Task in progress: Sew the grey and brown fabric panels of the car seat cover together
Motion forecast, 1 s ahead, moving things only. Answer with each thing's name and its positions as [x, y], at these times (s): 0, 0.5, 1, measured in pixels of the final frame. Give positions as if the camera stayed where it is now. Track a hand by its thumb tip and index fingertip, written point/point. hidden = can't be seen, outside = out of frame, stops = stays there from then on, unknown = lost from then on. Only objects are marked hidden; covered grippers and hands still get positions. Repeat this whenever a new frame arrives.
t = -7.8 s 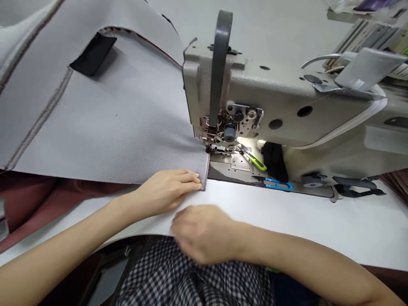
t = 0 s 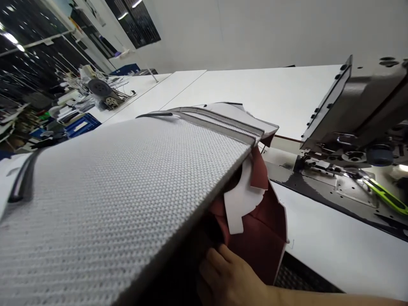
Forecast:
grey and brown car seat cover: [147, 196] [148, 192] [170, 172]
right hand: [193, 279]/[201, 287] [219, 248]/[216, 246] [237, 238]/[226, 225]

